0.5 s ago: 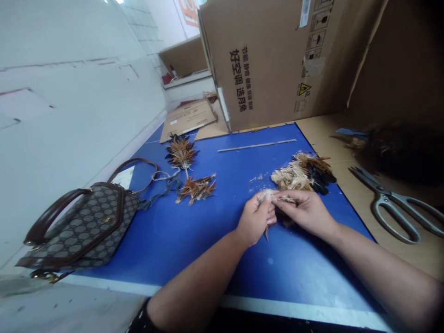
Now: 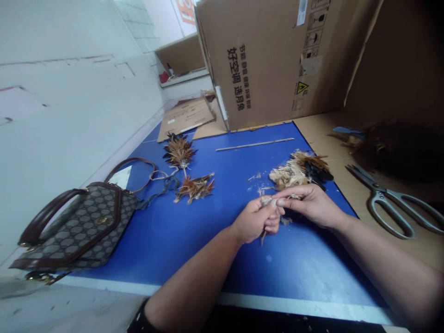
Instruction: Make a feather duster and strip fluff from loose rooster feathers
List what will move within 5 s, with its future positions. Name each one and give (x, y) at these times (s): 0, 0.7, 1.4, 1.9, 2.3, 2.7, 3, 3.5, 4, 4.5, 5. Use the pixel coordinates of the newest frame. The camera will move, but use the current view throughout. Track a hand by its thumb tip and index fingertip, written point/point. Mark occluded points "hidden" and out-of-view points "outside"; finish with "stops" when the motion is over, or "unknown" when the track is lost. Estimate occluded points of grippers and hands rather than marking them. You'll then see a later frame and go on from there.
left hand: (281, 202)/(278, 212) (291, 217)/(279, 222) (275, 196)/(274, 205) (276, 198)/(274, 206) (273, 196)/(273, 205) (277, 200)/(277, 209) (279, 203)/(281, 211) (273, 197)/(274, 205) (277, 202)/(278, 210) (276, 198)/(276, 205) (274, 196)/(273, 205)
right hand: (279, 203)/(272, 198) (274, 212)/(267, 205) (277, 195)/(271, 184) (277, 202)/(265, 192) (278, 202)/(264, 190) (278, 203)/(266, 193) (278, 201)/(274, 200) (278, 202)/(265, 192) (278, 204)/(268, 196) (278, 195)/(273, 190) (277, 200)/(266, 193)

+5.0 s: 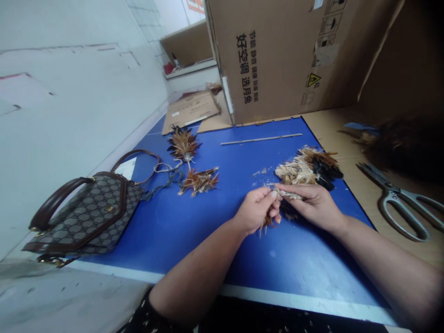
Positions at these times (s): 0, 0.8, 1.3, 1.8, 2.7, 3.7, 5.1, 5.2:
small bunch of brown rooster feathers with pale downy bases: (269, 209) (249, 187) (266, 199) (274, 201) (273, 199) (259, 188) stops
wad of pale feather fluff: (292, 196) (283, 203) (296, 191) (290, 194) (296, 193) (298, 185) (299, 206) (297, 203)
left hand: (281, 192)/(279, 201) (251, 172)/(253, 179) (270, 182)/(272, 191) (277, 188)/(281, 192) (280, 189)/(280, 200) (264, 179)/(265, 185) stops
right hand: (285, 196)/(273, 188) (281, 206)/(284, 207) (286, 192)/(284, 193) (282, 197)/(284, 203) (283, 194)/(282, 192) (286, 183)/(285, 186) (296, 212)/(287, 212) (294, 209)/(292, 211)

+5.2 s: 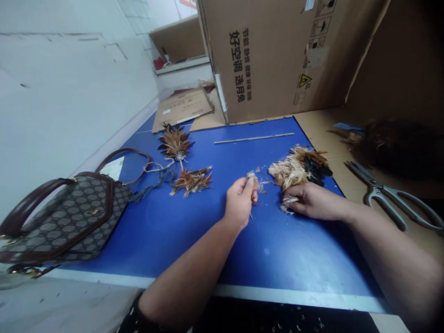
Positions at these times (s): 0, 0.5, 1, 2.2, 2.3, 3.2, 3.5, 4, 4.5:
small bunch of brown rooster feathers with pale downy bases: (252, 186) (266, 198) (266, 198) (267, 197) (266, 198) (264, 192) (267, 196) (267, 201) (265, 207)
wad of pale feather fluff: (290, 201) (294, 185) (281, 199) (288, 193) (286, 194) (277, 205) (286, 193) (289, 191) (290, 193)
left hand: (256, 176)/(256, 183) (269, 185)/(272, 193) (270, 184)/(272, 185) (270, 187)/(272, 190) (269, 186)/(271, 190) (267, 186)/(268, 191) (270, 186)/(271, 191) (276, 191)/(273, 203) (278, 197)/(273, 208)
right hand: (287, 207)/(285, 208) (285, 186)/(285, 188) (279, 200)/(275, 197) (276, 194)/(276, 193) (275, 196)/(275, 197) (274, 206)/(269, 200) (278, 194)/(275, 191) (277, 194)/(271, 184) (278, 196)/(273, 193)

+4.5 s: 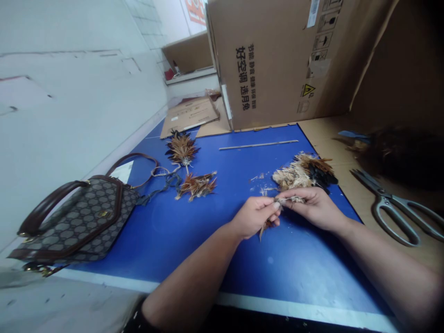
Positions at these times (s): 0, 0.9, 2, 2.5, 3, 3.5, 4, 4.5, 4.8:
small bunch of brown rooster feathers with pale downy bases: (269, 214) (271, 206) (261, 199) (266, 202) stops
wad of pale feather fluff: (294, 200) (285, 193) (288, 189) (283, 190) (280, 191) (281, 192) (284, 194) (277, 201) (277, 201)
left hand: (282, 204)/(277, 215) (275, 195)/(280, 203) (263, 186)/(264, 187) (270, 189)/(272, 191) stops
right hand: (281, 203)/(277, 200) (281, 194)/(279, 206) (285, 196)/(281, 192) (282, 192)/(283, 197) (280, 193)/(283, 200) (279, 193)/(285, 200) (285, 189)/(292, 206) (276, 196)/(288, 209) (277, 197)/(290, 210)

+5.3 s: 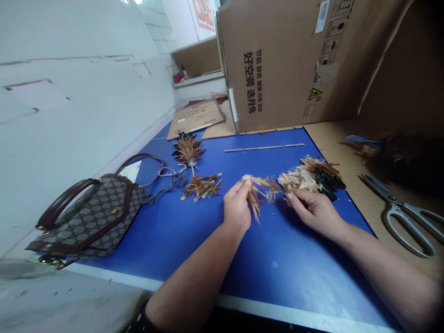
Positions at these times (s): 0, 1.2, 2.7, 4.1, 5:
small bunch of brown rooster feathers with pale downy bases: (253, 192) (274, 206) (276, 208) (278, 211) (278, 211)
left hand: (253, 180)/(253, 179) (277, 196)/(283, 194) (279, 195)/(282, 205) (282, 198)/(283, 198) (286, 201)/(286, 209)
right hand: (288, 199)/(300, 212) (289, 194)/(289, 203) (285, 197)/(285, 208) (282, 205)/(288, 217) (294, 202)/(284, 187)

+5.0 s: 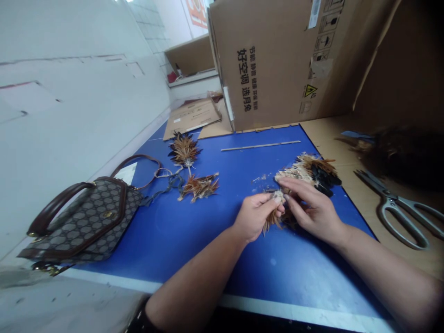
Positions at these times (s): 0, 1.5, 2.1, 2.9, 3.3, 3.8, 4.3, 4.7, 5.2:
small bunch of brown rooster feathers with pale downy bases: (275, 209) (279, 208) (274, 206) (269, 209) (272, 213) (275, 212) (274, 214) (272, 222) (275, 221)
left hand: (282, 199)/(282, 207) (281, 199)/(284, 204) (277, 196)/(279, 198) (280, 197)/(278, 200) (284, 202)/(281, 210) (284, 208)/(279, 218) (285, 209)/(280, 212) (288, 209)/(280, 213) (286, 206)/(282, 209)
right hand: (290, 199)/(280, 185) (284, 204)/(288, 214) (278, 207)/(285, 217) (283, 203)/(276, 184) (285, 201)/(275, 197) (283, 204)/(273, 192) (282, 208)/(272, 193) stops

